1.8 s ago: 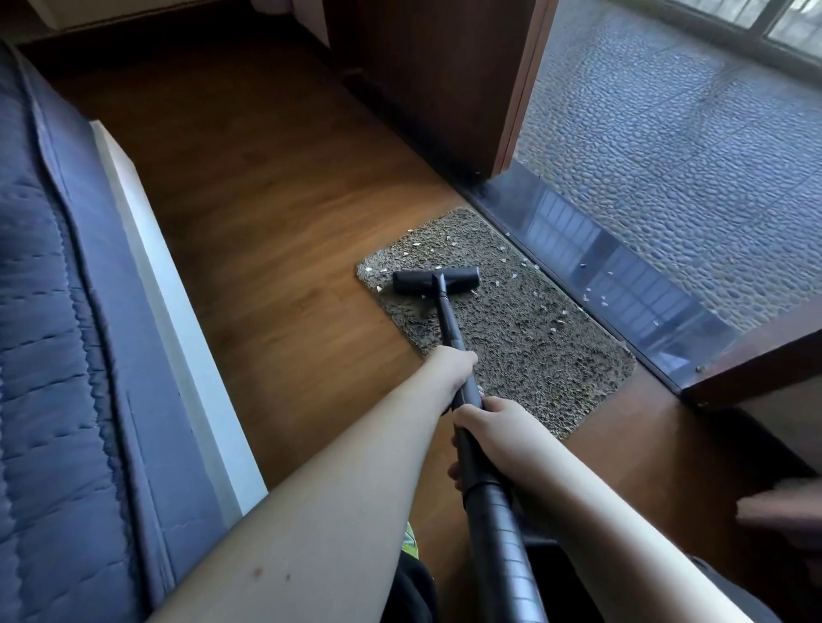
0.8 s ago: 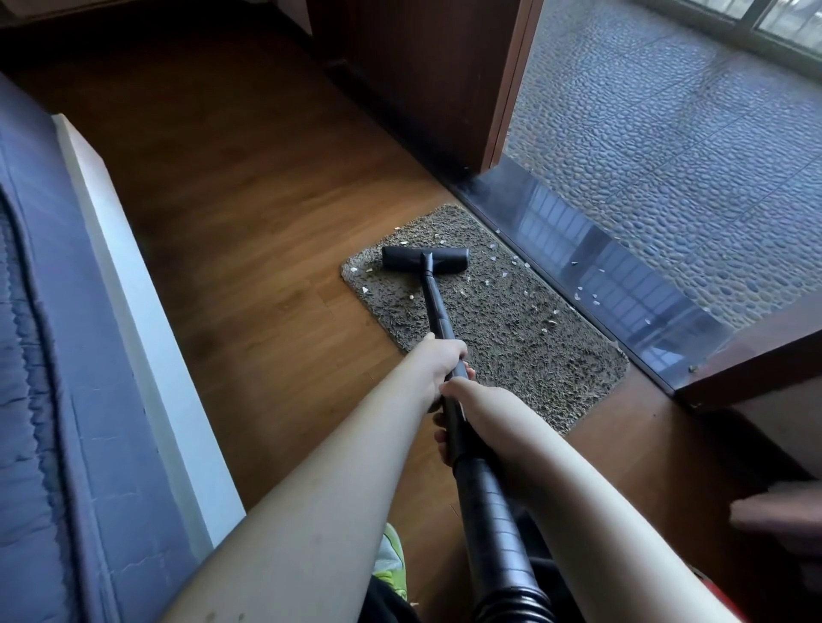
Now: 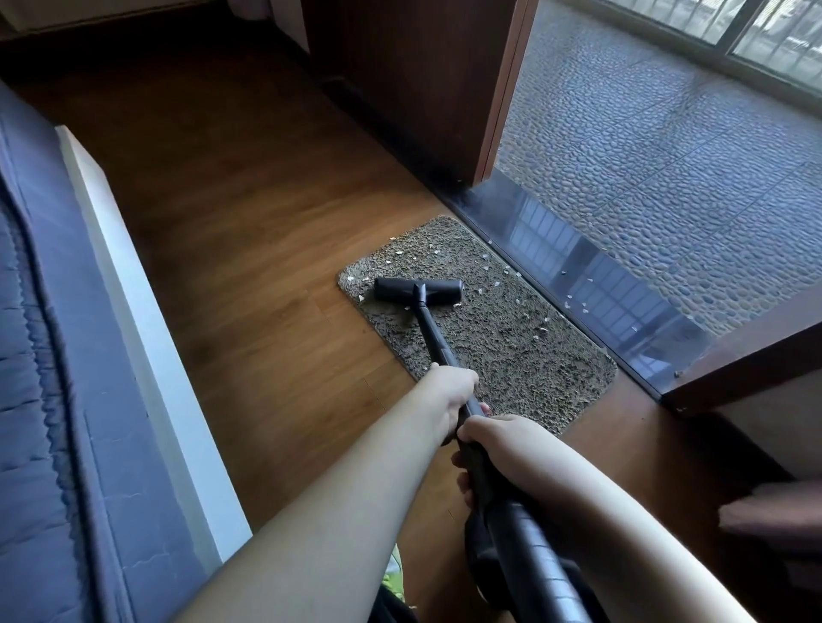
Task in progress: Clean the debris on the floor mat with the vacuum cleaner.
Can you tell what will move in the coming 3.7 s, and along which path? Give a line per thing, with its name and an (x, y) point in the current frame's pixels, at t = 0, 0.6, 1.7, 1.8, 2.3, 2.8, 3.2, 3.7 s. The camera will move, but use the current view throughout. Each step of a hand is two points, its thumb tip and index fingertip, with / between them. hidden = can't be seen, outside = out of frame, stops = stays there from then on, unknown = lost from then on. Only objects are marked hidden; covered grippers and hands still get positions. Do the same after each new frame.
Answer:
black vacuum wand with floor nozzle: (444, 360) (445, 325) (449, 293) (449, 294) (454, 334) (478, 366) (488, 356) (492, 345)
left hand: (463, 382)/(445, 368) (459, 350)/(454, 340) (455, 316)/(452, 311) (455, 318)/(450, 312) (466, 358)/(456, 350) (489, 386)/(480, 375) (497, 377)/(482, 362) (499, 365)/(490, 355)
right hand: (457, 440)/(453, 443) (448, 401)/(443, 395) (440, 359)/(438, 349) (442, 362)/(440, 351) (457, 418)/(456, 415) (485, 466)/(486, 465) (499, 450)/(502, 451) (500, 415)/(501, 426)

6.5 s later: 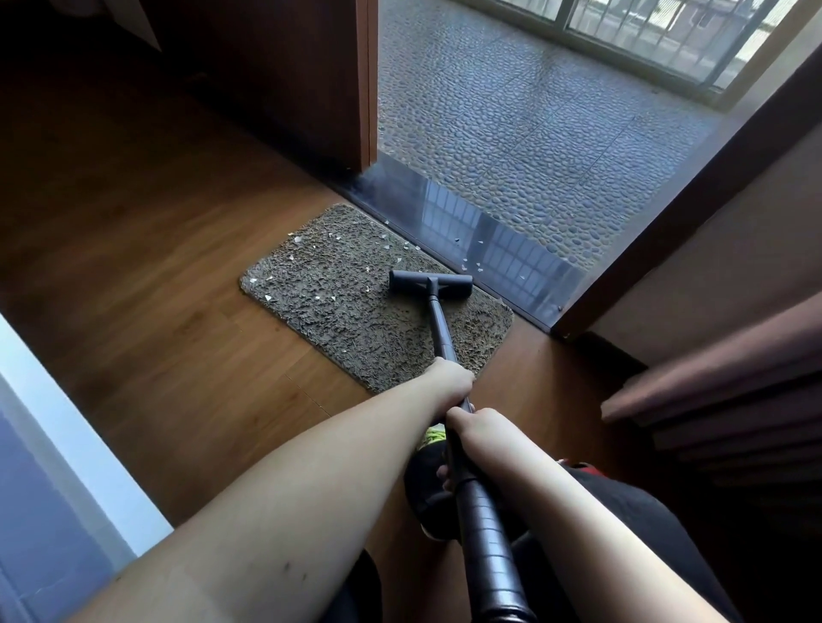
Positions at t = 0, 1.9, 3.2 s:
right hand: (444, 419)/(446, 438) (456, 406)/(453, 419) (430, 414)/(429, 425)

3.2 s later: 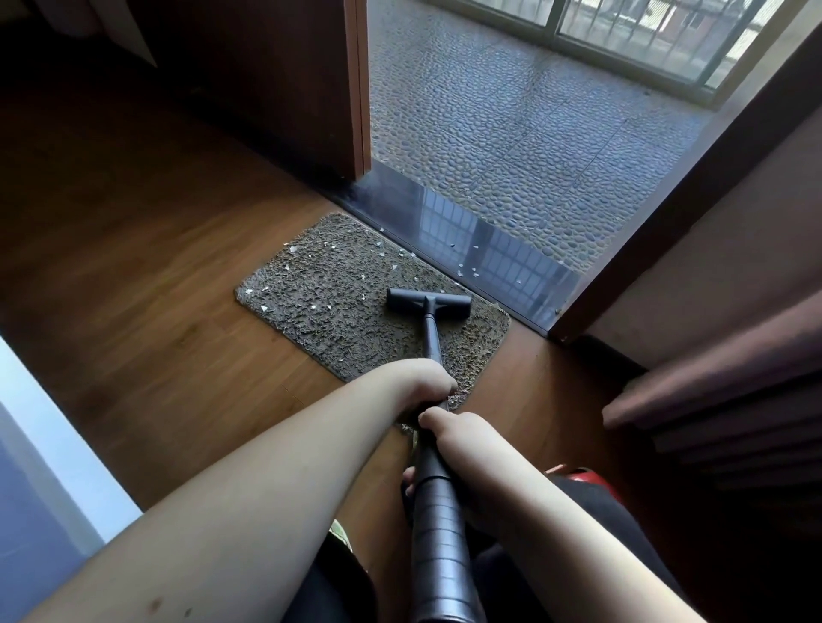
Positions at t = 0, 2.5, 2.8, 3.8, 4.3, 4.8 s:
black vacuum wand with floor nozzle: (434, 356) (415, 352) (419, 331) (457, 371) (450, 366) (372, 398)
left hand: (453, 381)/(448, 390) (436, 370)/(425, 378) (441, 356)/(433, 357) (478, 387)/(468, 395) (471, 388)/(460, 394) (402, 415)/(399, 429)
right hand: (419, 424)/(419, 435) (420, 424)/(416, 431) (421, 391)/(416, 395) (461, 441)/(460, 454) (456, 440)/(454, 453) (367, 486)/(371, 498)

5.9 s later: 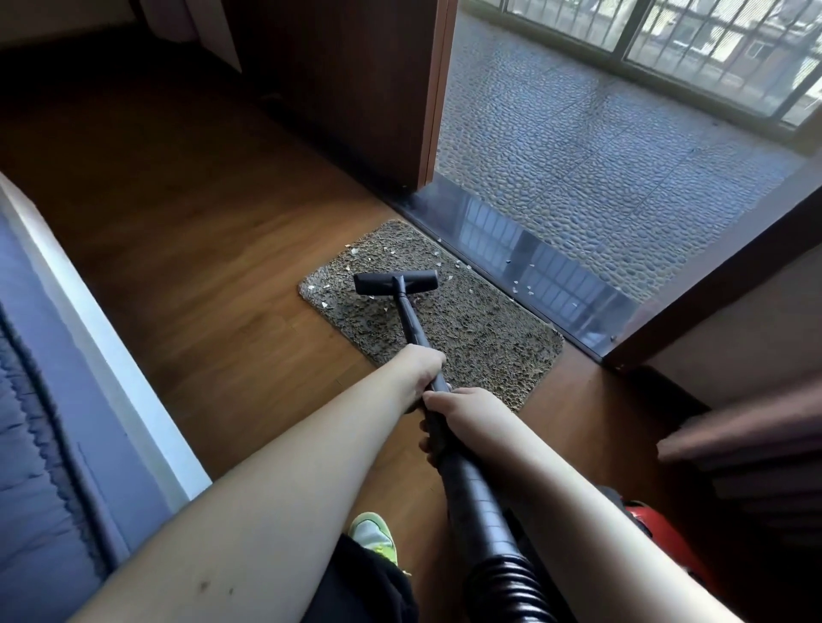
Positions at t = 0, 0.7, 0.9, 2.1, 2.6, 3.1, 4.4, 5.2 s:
black vacuum wand with floor nozzle: (417, 340) (428, 361) (430, 357) (491, 291) (467, 240) (463, 234) (521, 260) (511, 238)
left hand: (437, 364)/(436, 362) (459, 384)/(453, 389) (466, 379)/(456, 379) (525, 323)/(473, 317) (496, 269)/(461, 272) (494, 253)/(452, 262) (545, 291)/(511, 284) (541, 255)/(501, 259)
right hand: (424, 405)/(418, 410) (438, 425)/(435, 437) (450, 422)/(449, 435) (542, 313)/(539, 327) (495, 246)/(502, 260) (481, 247)/(496, 254) (540, 277)/(536, 289) (528, 255)/(526, 266)

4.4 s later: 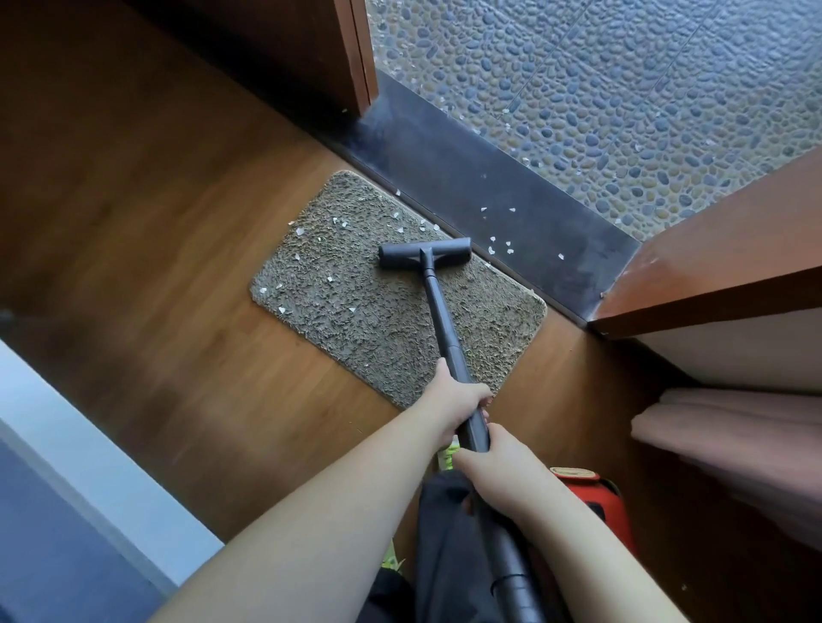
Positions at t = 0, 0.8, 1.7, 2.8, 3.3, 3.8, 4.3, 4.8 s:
black vacuum wand with floor nozzle: (457, 364) (446, 327) (432, 310) (454, 351) (458, 344) (464, 377) (444, 328) (465, 365)
left hand: (486, 401)/(456, 358) (482, 353)/(445, 322) (465, 337)/(436, 322) (489, 386)/(447, 353) (497, 378)/(456, 350) (499, 412)/(450, 367) (468, 345)/(442, 336) (499, 399)/(451, 369)
right hand: (461, 455)/(468, 427) (451, 408)/(459, 387) (435, 376)/(442, 381) (451, 431)/(463, 436) (455, 418)/(468, 427) (472, 470)/(470, 470) (453, 392)/(454, 396) (482, 462)/(478, 452)

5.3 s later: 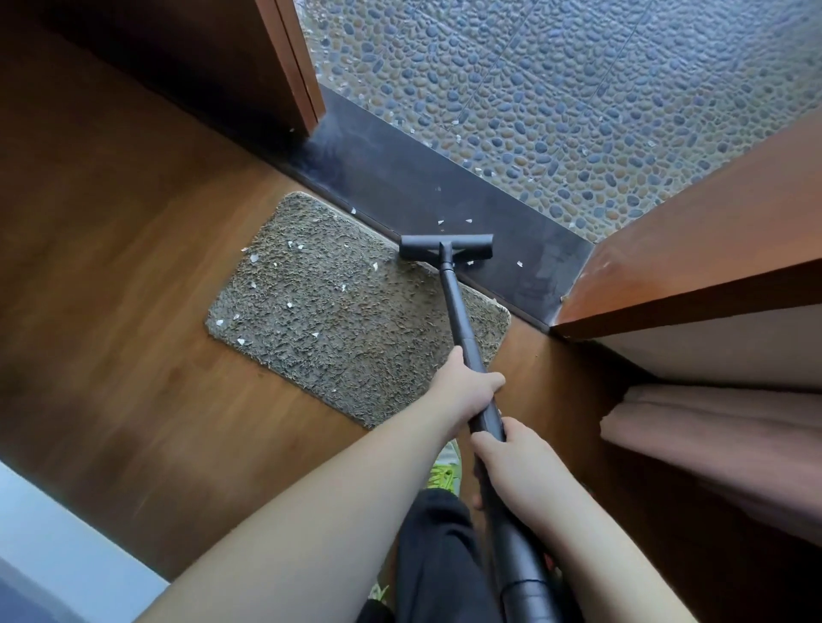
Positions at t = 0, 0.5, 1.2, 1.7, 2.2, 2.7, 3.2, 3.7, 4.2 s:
black vacuum wand with floor nozzle: (470, 353) (489, 358) (482, 420) (547, 363) (549, 344) (490, 321) (486, 286) (444, 330) (356, 277)
left hand: (505, 382)/(473, 362) (518, 385)/(491, 373) (520, 459)/(473, 412) (564, 393)/(544, 374) (562, 371)/(546, 358) (511, 342)/(493, 336) (509, 310)/(490, 304) (477, 349)/(452, 338) (379, 295)/(372, 292)
right hand: (476, 437)/(477, 442) (500, 435)/(501, 447) (492, 525)/(485, 508) (546, 437)/(549, 445) (550, 409)/(550, 419) (496, 384)/(501, 387) (491, 345)/(493, 356) (448, 402)/(456, 406) (350, 332)/(355, 336)

